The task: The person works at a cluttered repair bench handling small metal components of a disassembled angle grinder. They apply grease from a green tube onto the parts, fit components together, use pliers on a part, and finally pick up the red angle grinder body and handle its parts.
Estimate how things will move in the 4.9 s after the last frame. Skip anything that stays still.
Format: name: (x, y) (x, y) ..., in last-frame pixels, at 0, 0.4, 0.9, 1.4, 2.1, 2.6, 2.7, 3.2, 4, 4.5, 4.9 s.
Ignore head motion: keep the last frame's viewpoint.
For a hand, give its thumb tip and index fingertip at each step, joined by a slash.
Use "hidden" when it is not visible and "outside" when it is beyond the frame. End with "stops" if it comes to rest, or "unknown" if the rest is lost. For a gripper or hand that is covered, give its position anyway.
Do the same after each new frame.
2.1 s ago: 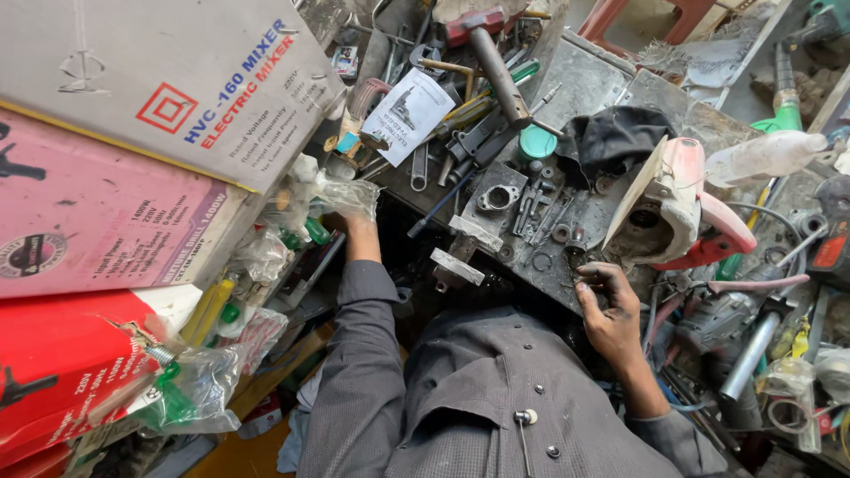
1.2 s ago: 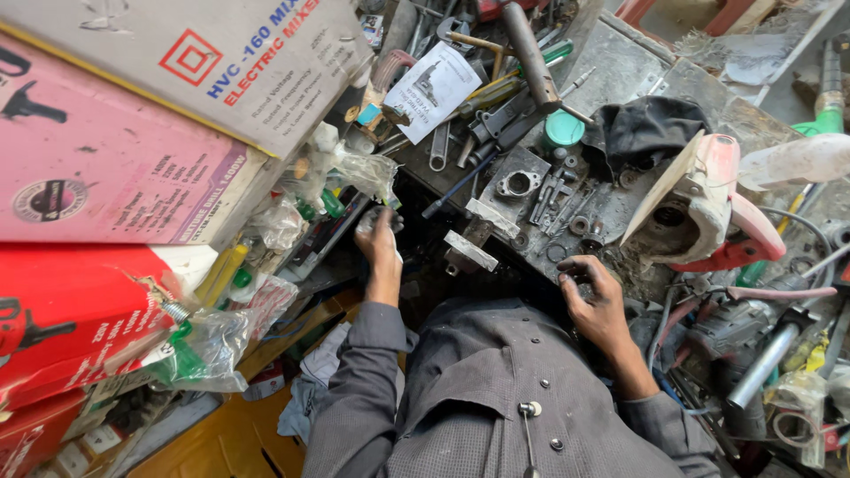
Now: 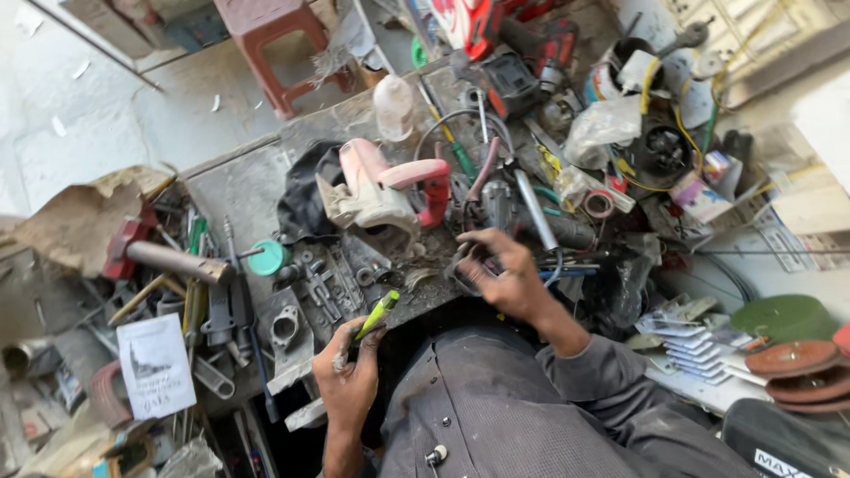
green grease tube: (375, 316) (414, 305) (423, 295) (425, 290) (413, 304) (412, 300) (413, 301) (394, 313) (323, 331) (320, 324) (321, 319)
small green tube cap: (392, 297) (434, 290) (440, 278) (442, 273) (430, 283) (429, 282) (431, 281) (409, 292) (331, 305) (325, 299) (325, 294)
small red box: (615, 182) (615, 182) (615, 182) (626, 184) (626, 184) (637, 185) (626, 209) (493, 244) (440, 270) stops
small crumpled plastic bag: (575, 186) (578, 189) (565, 163) (559, 162) stops
left hand: (377, 330)/(371, 318) (411, 316)/(409, 302) (424, 307)/(419, 295) (426, 304)/(421, 290) (416, 316)/(411, 303) (415, 314)/(410, 300) (417, 315)/(412, 301) (394, 330)/(390, 318) (332, 342)/(323, 333) (330, 335)/(320, 327) (329, 331)/(320, 323)
right hand: (462, 267)/(463, 241) (601, 197)/(614, 187) (572, 180)/(586, 163) (625, 176)/(642, 190) (608, 179)/(639, 188) (644, 193)/(637, 173) (646, 226)/(627, 190) (518, 252)/(483, 222) (440, 269)/(424, 247) (459, 256)/(427, 243) (457, 255)/(426, 244)

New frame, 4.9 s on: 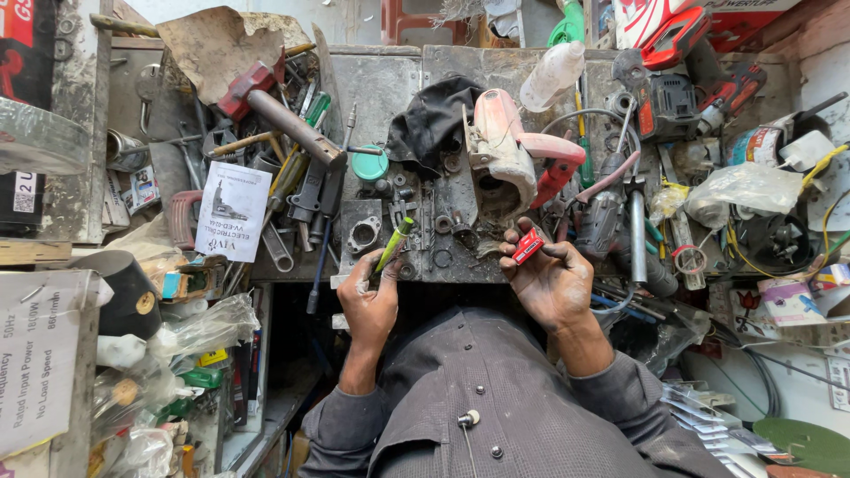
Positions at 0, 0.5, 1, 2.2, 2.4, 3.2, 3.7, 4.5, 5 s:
green grease tube: (393, 244) (392, 249) (394, 247) (428, 280) (423, 282) (416, 290) (337, 249) (355, 232) (386, 224)
small green tube cap: (406, 223) (411, 228) (410, 228) (447, 269) (442, 270) (382, 246) (345, 231) (365, 214) (397, 205)
small red box: (527, 246) (527, 243) (478, 248) hidden hidden (474, 256) stops
black cloth: (432, 122) (432, 122) (432, 122) (432, 122) (432, 122) (432, 122) (429, 121) (414, 178) (426, 175)
metal bearing housing: (363, 234) (363, 234) (363, 234) (363, 234) (363, 234) (363, 234) (364, 231) (387, 231) (417, 211)
left hand: (397, 259)/(389, 247) (395, 260)/(390, 248) (396, 261)/(389, 251) (413, 302)/(408, 281) (414, 302)/(407, 284) (409, 307)/(408, 267) (367, 257)/(342, 228) (389, 257)/(370, 219) (418, 243)/(410, 206)
right hand: (551, 245)/(523, 221) (530, 244)/(517, 221) (480, 253)/(482, 233) (448, 269)/(445, 259) (448, 274)/(440, 264) (432, 286)/(429, 279) (395, 185)/(409, 138) (404, 232)/(392, 218) (452, 232)/(421, 215)

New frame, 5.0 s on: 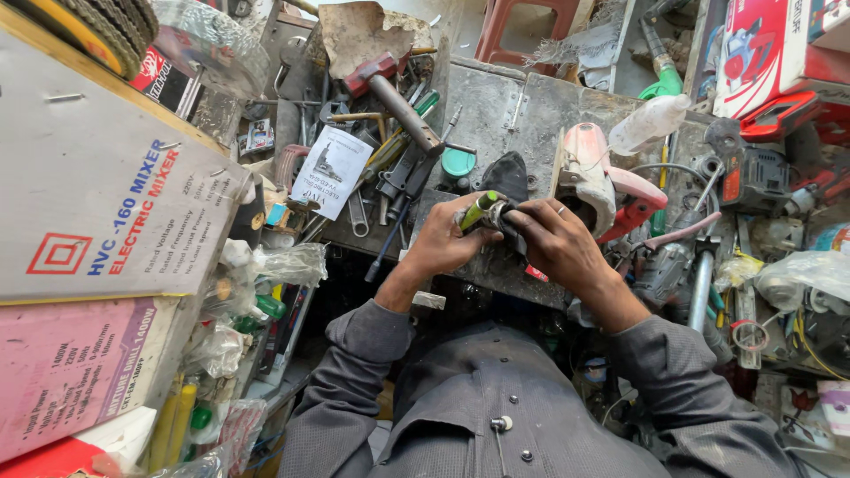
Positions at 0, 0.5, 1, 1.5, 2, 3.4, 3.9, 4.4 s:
green grease tube: (474, 212) (514, 231) (449, 207) (481, 222) (497, 241) (413, 201) (429, 208) (426, 208)
small green tube cap: (489, 198) (527, 233) (453, 188) (495, 206) (512, 236) (416, 182) (440, 194) (438, 197)
black cloth: (506, 186) (515, 194) (543, 212) (514, 240) (519, 244) (541, 199) (651, 237) (754, 272)
metal bearing housing: (497, 212) (492, 212) (487, 211) (496, 230) hidden (446, 205) stops
left hand: (499, 237)/(501, 202) (494, 216)/(519, 192) (487, 230)/(482, 194) (503, 239)/(502, 228) (505, 247)/(516, 215) (447, 215)/(436, 195) (447, 224)/(433, 200) (435, 224)/(425, 197)
right hand: (530, 236)/(509, 211) (522, 212)/(510, 207) (579, 187)/(566, 176) (520, 235)/(521, 216) (521, 230)/(524, 222) (582, 169)/(578, 159) unknown

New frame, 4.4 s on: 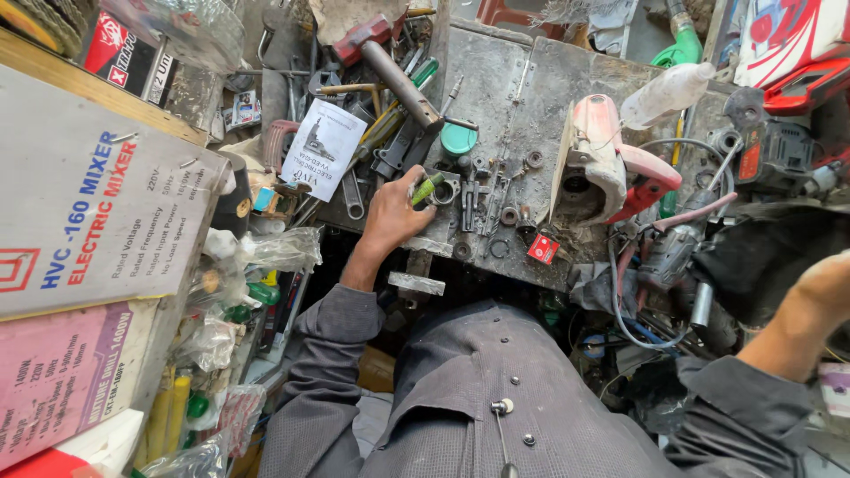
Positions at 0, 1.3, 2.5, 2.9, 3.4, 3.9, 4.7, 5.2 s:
green grease tube: (424, 190) (410, 220) (408, 215) (406, 216) (427, 218) (514, 270) (504, 282) (492, 275)
small green tube cap: (437, 178) (419, 204) (419, 201) (417, 202) (441, 204) hidden hidden (520, 274)
black cloth: (768, 259) (719, 238) (719, 238) (719, 238) (717, 230) (730, 251) stops
small ball bearing: (461, 251) (468, 254) (495, 123) stops
left hand: (433, 206)/(423, 178) (420, 216)/(409, 204) (418, 214)/(406, 197) (417, 213)/(397, 203) (439, 223)/(426, 213) (492, 278)/(509, 254) (502, 296)/(504, 274) (492, 287)/(495, 268)
right hand: (833, 225)/(831, 210) (461, 264)/(463, 242) (496, 122)/(475, 117) (549, 211)/(540, 202) (704, 247)/(718, 244) (533, 252)/(536, 276) (526, 293)/(526, 275) (532, 280)/(532, 268)

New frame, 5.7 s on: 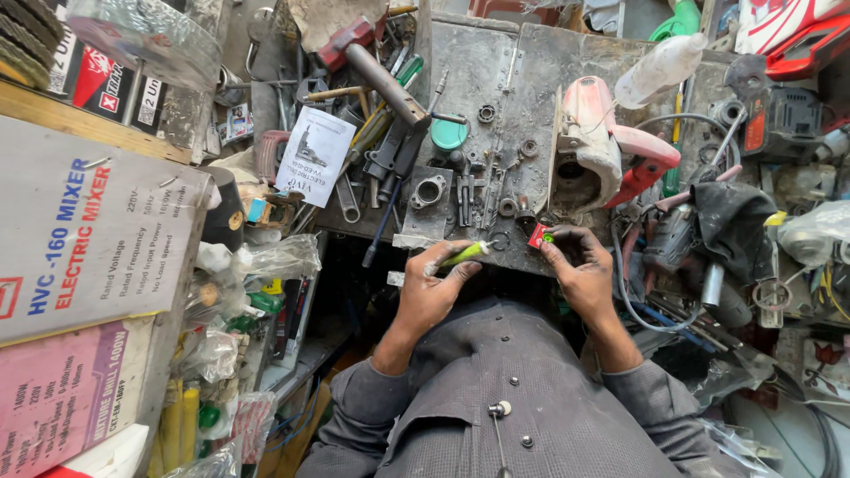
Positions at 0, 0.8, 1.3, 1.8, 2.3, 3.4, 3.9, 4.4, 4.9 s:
green grease tube: (464, 255) (454, 245) (516, 242) (543, 232) (543, 242) (513, 261) stops
small green tube cap: (547, 238) (513, 247) stops
metal bearing housing: (428, 191) (428, 191) (428, 191) (430, 189) (461, 227) (469, 248) stops
left hand: (476, 266)/(474, 246) (466, 256)/(462, 241) (484, 250)/(462, 213) (437, 205)/(421, 176) (466, 248)/(459, 207) (464, 268)/(478, 232) (470, 270)/(481, 225) stops
right hand: (545, 247)/(553, 238) (516, 260)/(526, 237) (510, 259)/(509, 242) (548, 242)/(541, 228) (547, 253)/(541, 246) (520, 277)/(524, 253) stops

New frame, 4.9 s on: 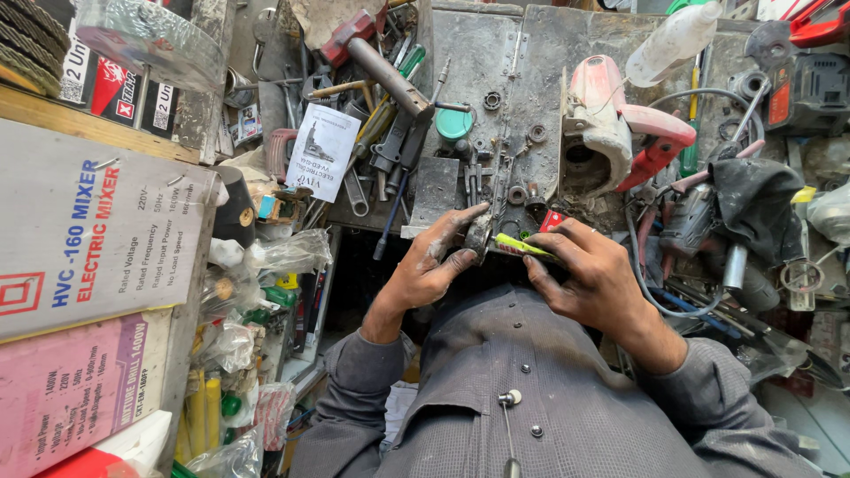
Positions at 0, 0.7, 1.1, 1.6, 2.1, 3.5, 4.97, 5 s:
left hand: (474, 256)/(485, 206) (475, 252)/(488, 210) (473, 248)/(486, 213) (470, 236)/(487, 220) (465, 228)/(484, 223) (466, 249)/(479, 220) stops

